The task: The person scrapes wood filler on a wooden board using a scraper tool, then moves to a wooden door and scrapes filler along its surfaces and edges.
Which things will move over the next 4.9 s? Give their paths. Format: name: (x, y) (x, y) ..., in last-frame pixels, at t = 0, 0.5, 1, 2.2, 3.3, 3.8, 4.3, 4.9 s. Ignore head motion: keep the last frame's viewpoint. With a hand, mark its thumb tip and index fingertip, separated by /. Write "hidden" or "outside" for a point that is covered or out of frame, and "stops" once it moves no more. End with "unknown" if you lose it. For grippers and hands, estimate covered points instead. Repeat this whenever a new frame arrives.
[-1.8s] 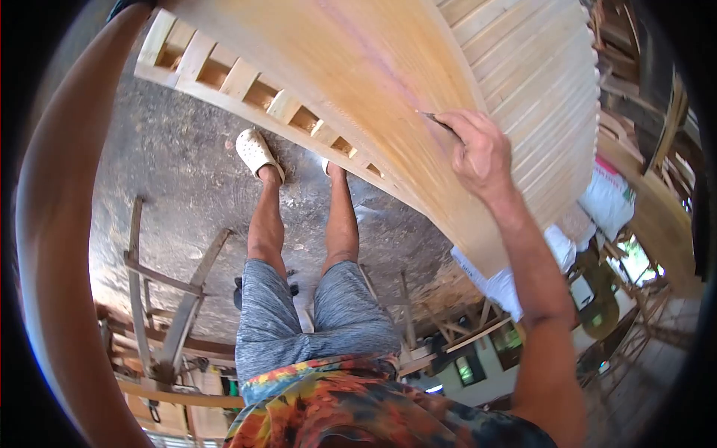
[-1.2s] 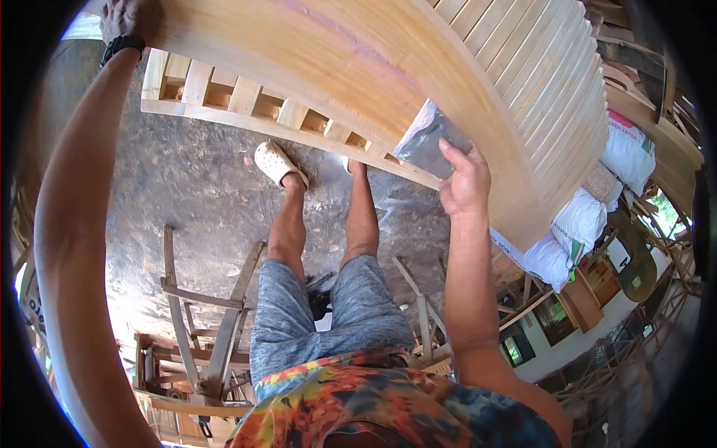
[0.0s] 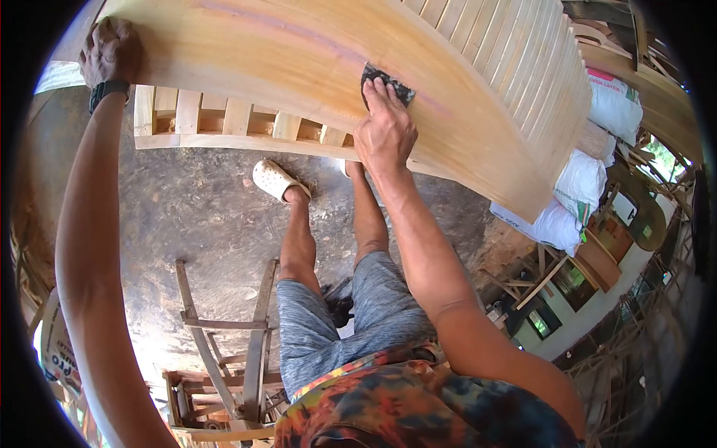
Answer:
dark metal scraper blade: (387, 87) (404, 111) (388, 91) (238, 18) (424, 348) (462, 340) (486, 345) (512, 327)
left hand: (122, 17)/(103, 13) (121, 20)/(104, 16) (122, 20)/(105, 16) (123, 27)/(102, 21) (342, 220)/(344, 209) (481, 210)/(472, 212) (534, 236)/(529, 231) (533, 243)/(528, 240)
right hand: (382, 106)/(373, 82) (412, 115)/(399, 96) (382, 97)/(385, 87) outside (429, 347)/(428, 343) (465, 341)/(463, 337) (485, 351)/(486, 346) (512, 330)/(512, 326)

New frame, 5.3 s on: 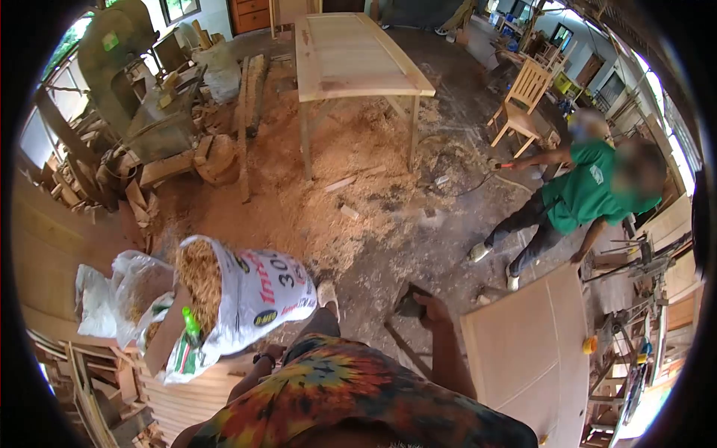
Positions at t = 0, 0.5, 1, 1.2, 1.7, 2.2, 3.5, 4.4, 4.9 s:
dark metal scraper blade: (411, 301) (446, 214) (415, 121) (397, 101) (338, 85) (307, 70) (303, 68) (302, 52) (301, 52)
left hand: (284, 356)/(288, 349) (285, 235)/(286, 231) (296, 218)/(296, 218) (290, 205)/(291, 206) (260, 189)/(262, 191) (211, 130)/(212, 134) (248, 52)/(245, 57) (262, 40)/(260, 43) (275, 35)/(272, 38)
right hand: (418, 295)/(413, 290) (452, 207)/(450, 204) (416, 115)/(414, 117) (396, 98)/(395, 98) (337, 82)/(339, 83) (308, 65)/(311, 69) (307, 64)/(311, 70) (306, 49)/(310, 53) (305, 50)/(307, 53)

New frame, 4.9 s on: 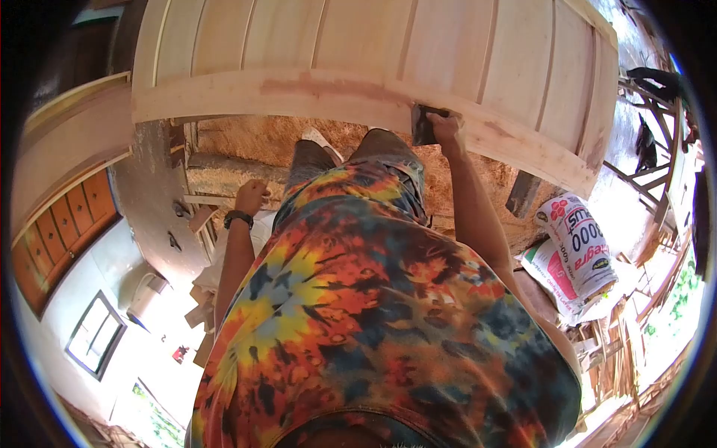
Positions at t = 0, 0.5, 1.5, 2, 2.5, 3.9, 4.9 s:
dark metal scraper blade: (427, 124) (408, 122) (362, 115) (344, 111) (323, 108) (330, 97) (450, 88)
left hand: (266, 179)/(265, 183) (232, 126)/(227, 124) (231, 107)/(205, 79) stops
right hand: (429, 114)/(434, 110) (412, 111)/(421, 108) (364, 104)/(374, 101) (344, 100)/(356, 100) (323, 96)/(335, 94) (328, 90)/(334, 81) (452, 82)/(453, 79)

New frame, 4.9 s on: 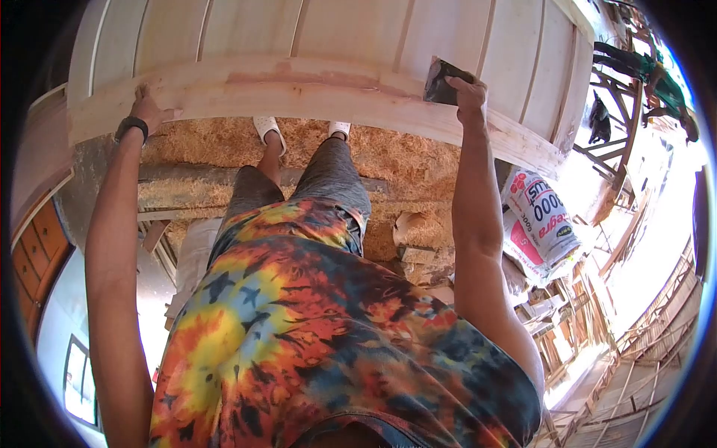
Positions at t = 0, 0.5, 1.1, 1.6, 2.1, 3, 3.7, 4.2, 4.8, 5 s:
dark metal scraper blade: (446, 83) (428, 76) (408, 70) (395, 65) (372, 59) (319, 51) (281, 49) (255, 50) (438, 75) (453, 127)
right hand: (450, 77)/(448, 73) (430, 69)/(430, 66) (409, 63)/(411, 58) (397, 58)/(399, 54) (374, 51)/(376, 48) (320, 41)/(325, 39) (284, 42)/(289, 41) (253, 44)/(258, 43) (452, 73)/(446, 54) (465, 127)/(464, 113)

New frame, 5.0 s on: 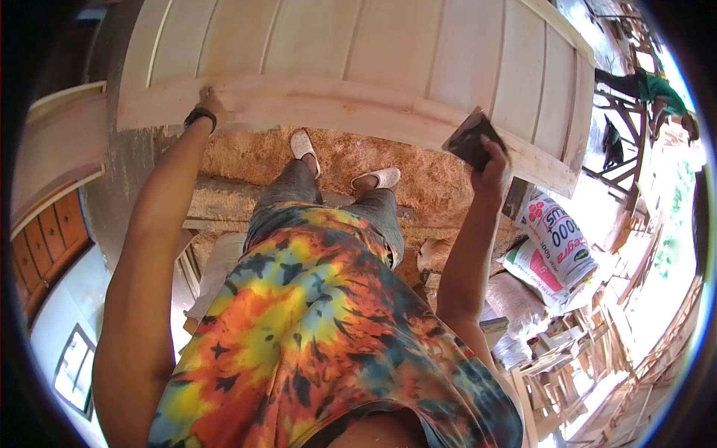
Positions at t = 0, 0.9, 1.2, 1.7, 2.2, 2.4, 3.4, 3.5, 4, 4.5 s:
dark metal scraper blade: (474, 140) (561, 272) (555, 307) (598, 289) (637, 295) (635, 306) (636, 289) (633, 290) (613, 278) (611, 288)
left hand: (236, 116)/(208, 84) (493, 199)/(489, 183) (526, 218)/(525, 210) (564, 229)/(562, 223) (581, 208)/(578, 202) (589, 202)/(586, 196) (633, 217)/(632, 214) (633, 221)/(631, 218) (629, 232)/(627, 228) (632, 229)/(631, 226)
right hand: (483, 139)/(482, 129) (564, 278)/(565, 272) (557, 311)/(557, 308) (597, 295)/(598, 293) (634, 303)/(636, 301) (631, 311)/(635, 311) (635, 289)/(636, 288) (633, 289)/(634, 288) (614, 280)/(613, 277) (612, 289)/(611, 288)

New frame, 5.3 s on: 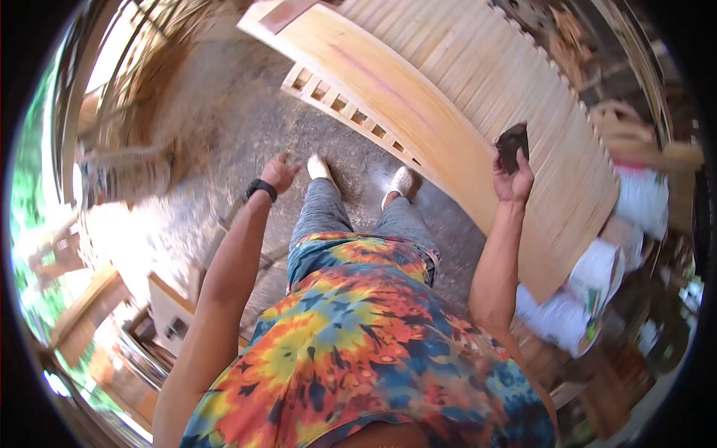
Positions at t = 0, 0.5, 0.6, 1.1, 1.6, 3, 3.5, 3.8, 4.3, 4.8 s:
dark metal scraper blade: (512, 147) (416, 118) (400, 109) (399, 104) (399, 105) (410, 117) (409, 126) (427, 131) (398, 106) (455, 209)
left hand: (300, 164)/(287, 157) (318, 56)/(298, 55) (324, 56)/(304, 53) (325, 55)/(304, 53) unknown
right hand: (520, 150)/(518, 133) (421, 121)/(424, 115) (403, 116)/(406, 107) (391, 112)/(394, 96) (389, 115)/(393, 97) (400, 126)/(407, 111) (412, 130)/(414, 127) (427, 132)/(430, 131) (401, 111)/(403, 111) (443, 210)/(446, 208)

